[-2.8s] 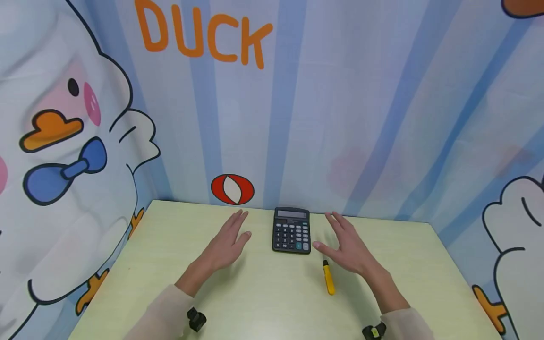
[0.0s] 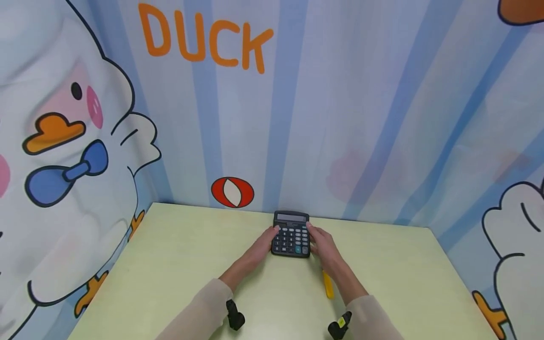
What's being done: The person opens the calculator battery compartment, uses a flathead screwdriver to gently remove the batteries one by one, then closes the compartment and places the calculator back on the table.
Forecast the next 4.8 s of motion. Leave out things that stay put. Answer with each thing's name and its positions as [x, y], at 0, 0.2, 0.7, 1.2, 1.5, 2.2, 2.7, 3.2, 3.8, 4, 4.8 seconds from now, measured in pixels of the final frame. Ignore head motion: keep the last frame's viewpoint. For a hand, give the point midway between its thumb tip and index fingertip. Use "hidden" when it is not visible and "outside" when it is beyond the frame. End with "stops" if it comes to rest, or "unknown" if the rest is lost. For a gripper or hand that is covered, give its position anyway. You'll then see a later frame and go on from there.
left hand: [275, 221] [275, 222] [276, 222] [271, 217] [270, 215] [267, 217] [266, 216] [262, 215] stops

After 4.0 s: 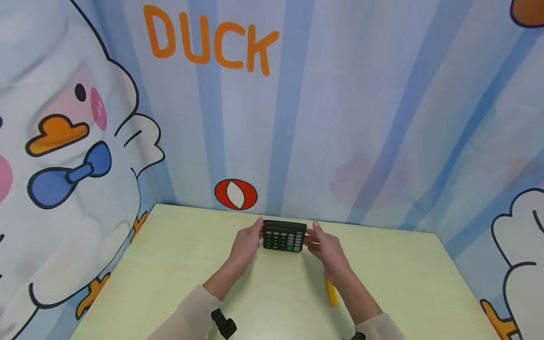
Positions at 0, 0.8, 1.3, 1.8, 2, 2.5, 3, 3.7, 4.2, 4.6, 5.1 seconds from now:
black calculator: [284, 235] [285, 233] [284, 232] [285, 232] [285, 233] [285, 234] [285, 236] [284, 241] [282, 242] [282, 244] [284, 248]
left hand: [262, 219] [262, 220] [264, 222] [264, 223] [264, 224] [264, 226] [265, 227] [267, 228] [264, 229] [264, 231] [266, 235]
right hand: [306, 222] [307, 224] [304, 227] [304, 229] [304, 229] [303, 231] [303, 231] [303, 234] [300, 236] stops

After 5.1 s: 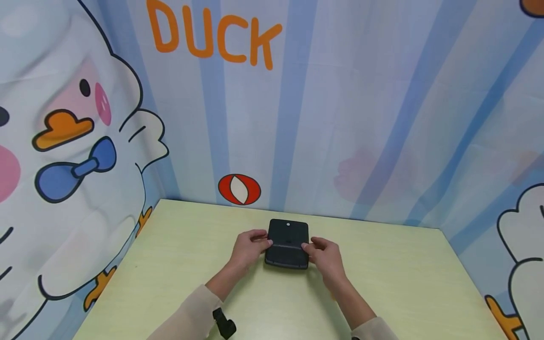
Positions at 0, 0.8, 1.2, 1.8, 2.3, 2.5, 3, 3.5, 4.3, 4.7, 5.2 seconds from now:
black calculator: [287, 244] [286, 253] stops
left hand: [269, 231] [268, 240] [268, 240] [268, 239] [269, 239] [269, 239] [273, 239] [283, 241] [286, 246] stops
right hand: [304, 235] [301, 244] [301, 245] [300, 246] [300, 247] [300, 246] [300, 245] [295, 243] [285, 246] stops

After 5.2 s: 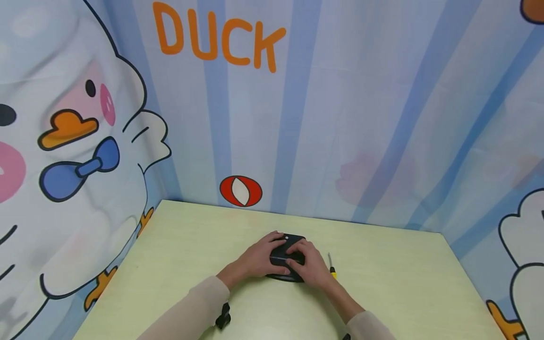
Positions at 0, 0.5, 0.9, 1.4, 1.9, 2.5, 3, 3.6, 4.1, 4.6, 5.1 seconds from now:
black battery cover: [285, 257] [285, 257] [285, 257] [285, 257] [286, 257] [286, 257] [285, 256] [289, 254] [295, 253] [301, 252] [308, 252]
right hand: [285, 250] [285, 251] [285, 250] [285, 250] [286, 250] [284, 251] [283, 251] [285, 248] [290, 247] [296, 246] [301, 245]

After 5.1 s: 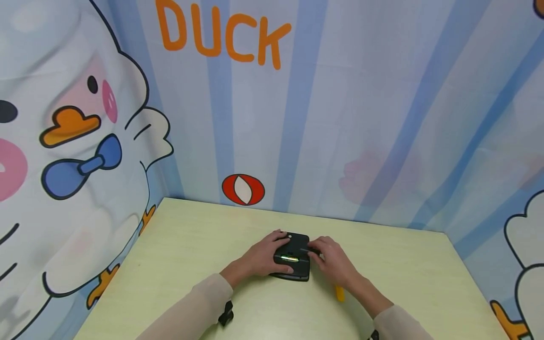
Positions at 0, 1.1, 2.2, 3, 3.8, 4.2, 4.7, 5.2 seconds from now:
black battery cover: [310, 251] [320, 249] [320, 258] stops
right hand: [304, 244] [314, 244] [314, 251] [313, 253] [313, 253] [314, 251] [319, 253] [324, 260]

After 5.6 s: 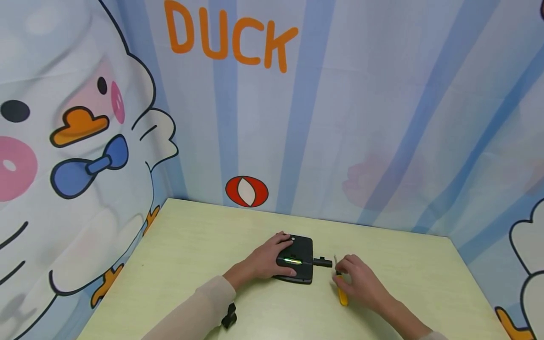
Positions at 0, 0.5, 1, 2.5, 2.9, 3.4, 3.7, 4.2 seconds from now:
yellow-handled screwdriver: [340, 281] [340, 280] [340, 279] [351, 254] [350, 246] [348, 237] stops
right hand: [329, 268] [334, 277] [335, 281] [349, 254] [349, 244] [346, 232] [344, 229] [343, 228]

